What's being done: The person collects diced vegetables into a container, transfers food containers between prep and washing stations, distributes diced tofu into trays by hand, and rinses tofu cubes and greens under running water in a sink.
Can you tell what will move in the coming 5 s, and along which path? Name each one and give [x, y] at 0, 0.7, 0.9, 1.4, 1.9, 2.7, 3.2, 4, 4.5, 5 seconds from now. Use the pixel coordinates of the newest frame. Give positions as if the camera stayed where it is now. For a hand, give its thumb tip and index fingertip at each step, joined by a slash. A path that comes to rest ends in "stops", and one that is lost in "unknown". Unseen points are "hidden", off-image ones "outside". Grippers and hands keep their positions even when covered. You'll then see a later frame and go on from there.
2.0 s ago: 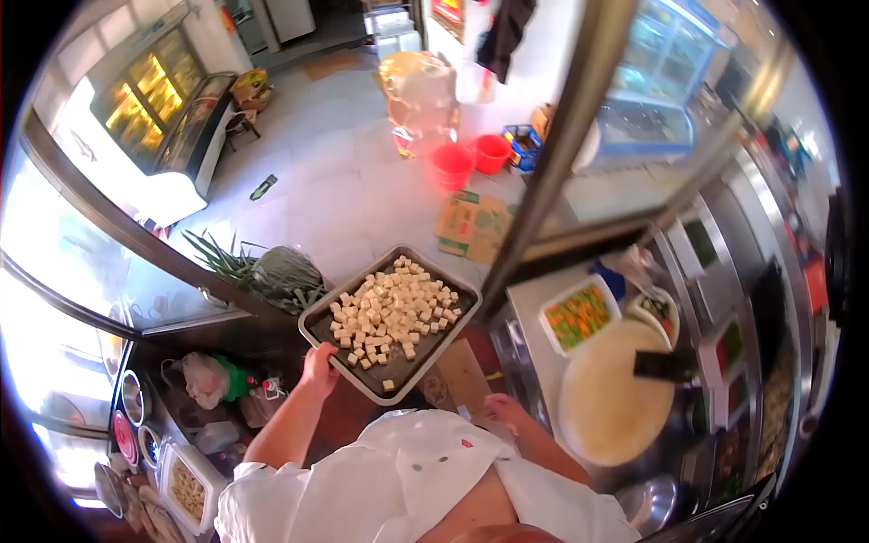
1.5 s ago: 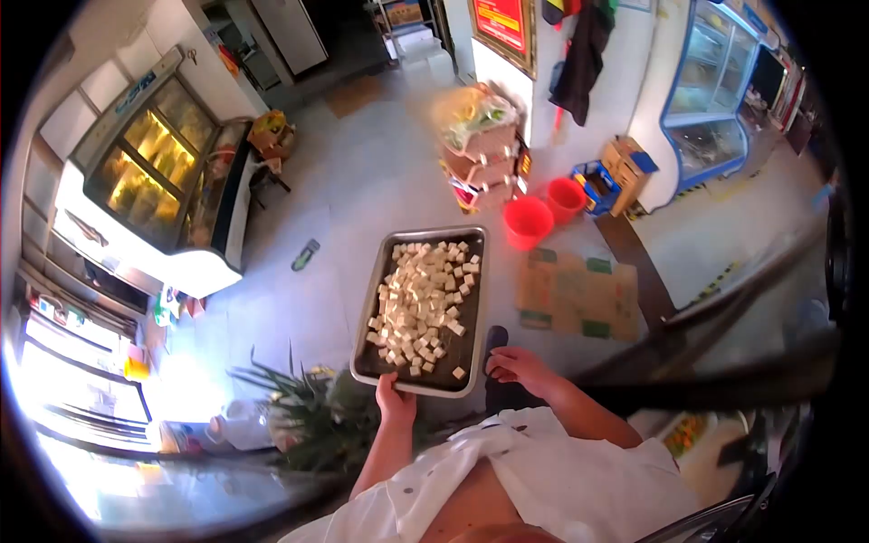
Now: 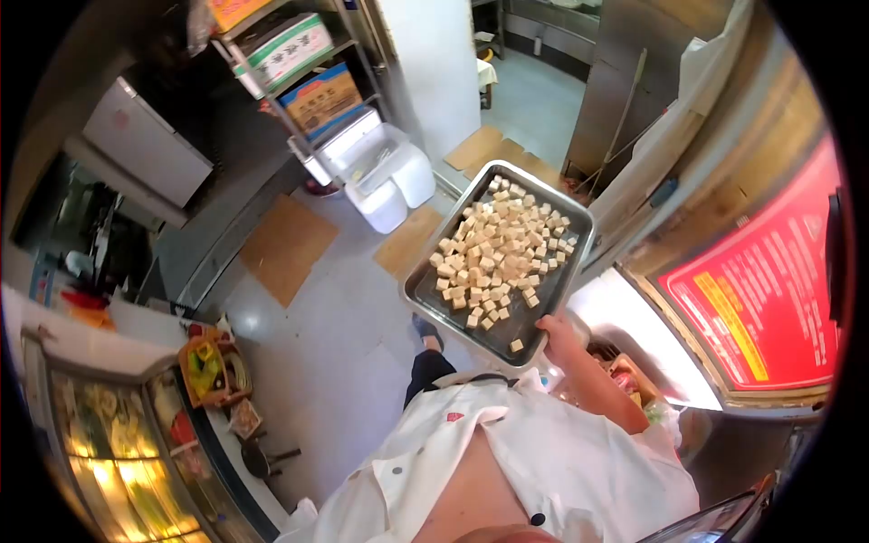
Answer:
rectangular metal tray of tofu cubes: [500, 261] [562, 80] [524, 51] [548, 28] [557, 11] [558, 19] [560, 32] [554, 36] stops
round pale blue plastic colander: hidden hidden [512, 1] [512, 1] [512, 1] [503, 7] [528, 2] outside stops
left hand: [387, 445]/[386, 449] [471, 122]/[465, 124] [447, 145]/[442, 147] [495, 60]/[492, 63] [504, 9]/[501, 10] outside outside outside stops
right hand: [540, 324]/[534, 303] [583, 97]/[579, 97] [542, 62]/[540, 65] [565, 36]/[563, 39] [566, 16]/[565, 18] [566, 25]/[567, 27] [570, 35]/[570, 36] [558, 41]/[559, 43] [555, 41]/[555, 44] [554, 43]/[553, 48]

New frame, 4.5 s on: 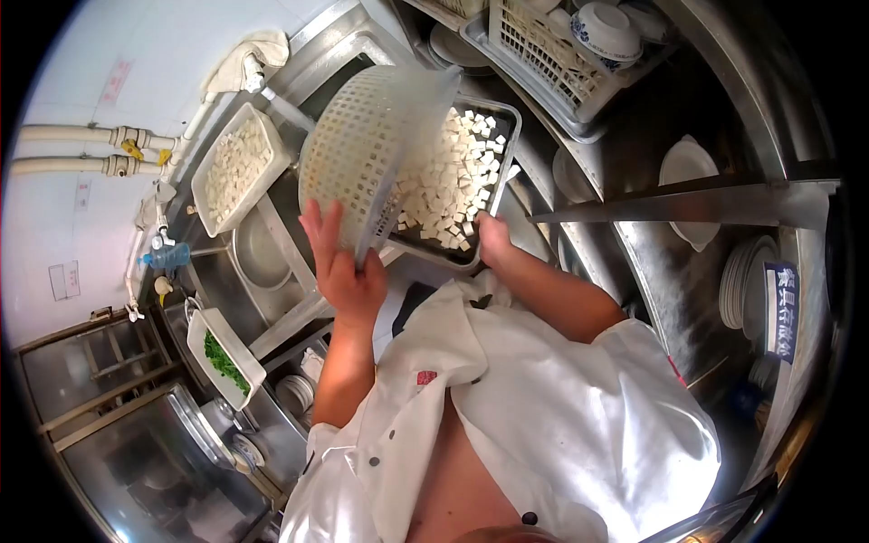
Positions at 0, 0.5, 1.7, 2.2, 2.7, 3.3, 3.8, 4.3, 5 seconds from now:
rectangular metal tray of tofu cubes: [449, 181] [451, 177] [448, 178] [455, 184] [448, 182] [459, 175] [423, 176] [342, 244] [349, 266]
round pale blue plastic colander: [375, 160] [365, 164] [231, 259] [217, 287] [238, 260] [220, 246] outside stops
left hand: [346, 246]/[342, 257] [342, 259]/[338, 278] [219, 356]/[214, 350] [223, 311]/[221, 313] [207, 294]/[203, 288] [209, 273]/[205, 278] [328, 308]/[330, 295] [491, 325]/[472, 315] [511, 213]/[497, 212]
right hand: [476, 217]/[475, 208] [475, 220]/[475, 214] [470, 235]/[470, 231] [475, 240]/[474, 235] [460, 253]/[458, 246] [485, 246]/[481, 240] [473, 253]/[470, 248] [487, 234]/[470, 237] outside

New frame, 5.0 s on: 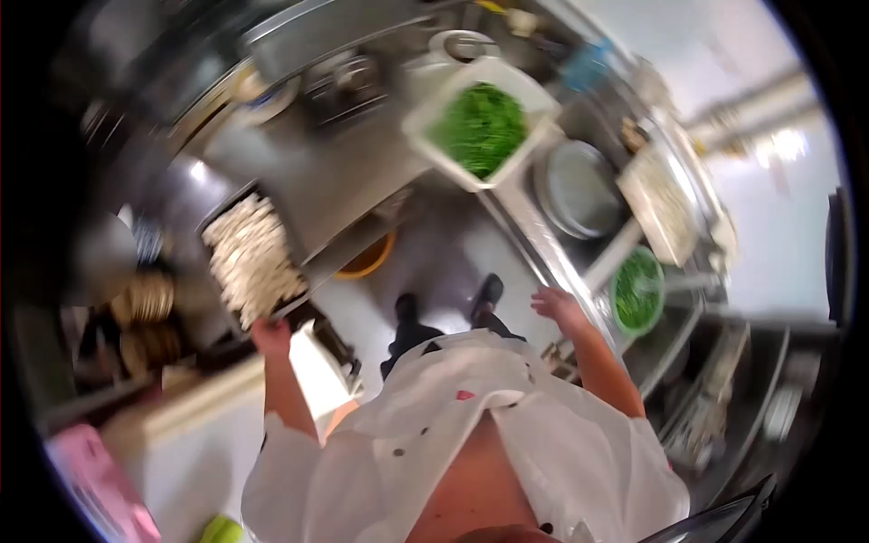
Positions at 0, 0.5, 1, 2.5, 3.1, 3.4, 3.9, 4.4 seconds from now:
rectangular metal tray of tofu cubes: [254, 259] [228, 256] stops
white rectangular plastic tofu tub: [659, 205] [720, 161] [701, 114] [564, 35] [540, 38] [538, 41] [541, 50] [544, 38]
left hand: [259, 317]/[259, 310] [581, 265]/[581, 261] [636, 99]/[630, 93] [482, 76]/[476, 77] [463, 90]/[460, 91] [462, 88]/[459, 88] [469, 75]/[464, 76] [486, 46]/[482, 48]
right hand: [545, 292]/[540, 289] [753, 245]/[747, 251] [726, 172]/[718, 185] [609, 112]/[614, 125] [585, 108]/[594, 123] [582, 113]/[589, 129] [585, 131]/[585, 147] [582, 129]/[583, 146]

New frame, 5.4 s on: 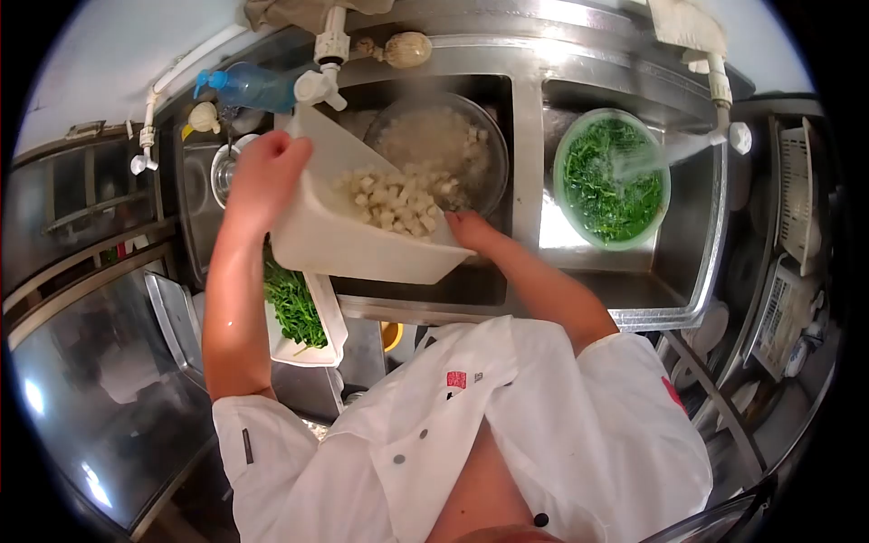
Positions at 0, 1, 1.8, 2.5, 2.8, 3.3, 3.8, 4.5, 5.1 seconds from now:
white rectangular plastic tofu tub: [364, 204] [355, 229] [305, 285] [270, 259] [272, 251] [251, 256] [325, 211] [346, 204] [371, 175]
left hand: [304, 142]/[295, 165] [256, 228]/[260, 232] [259, 346]/[258, 338] [272, 328]/[272, 346] [266, 315]/[265, 329] [256, 315]/[256, 326] [294, 287]/[282, 264] [302, 281]/[297, 258] [308, 251]/[304, 227]
right hand: [442, 217]/[450, 229] [451, 230]/[457, 234] [378, 230]/[360, 214] [419, 175]/[416, 169] [384, 139]/[387, 131] [299, 93]/[343, 77] [291, 109]/[324, 84] [245, 121]/[269, 70] [593, 303]/[589, 288]

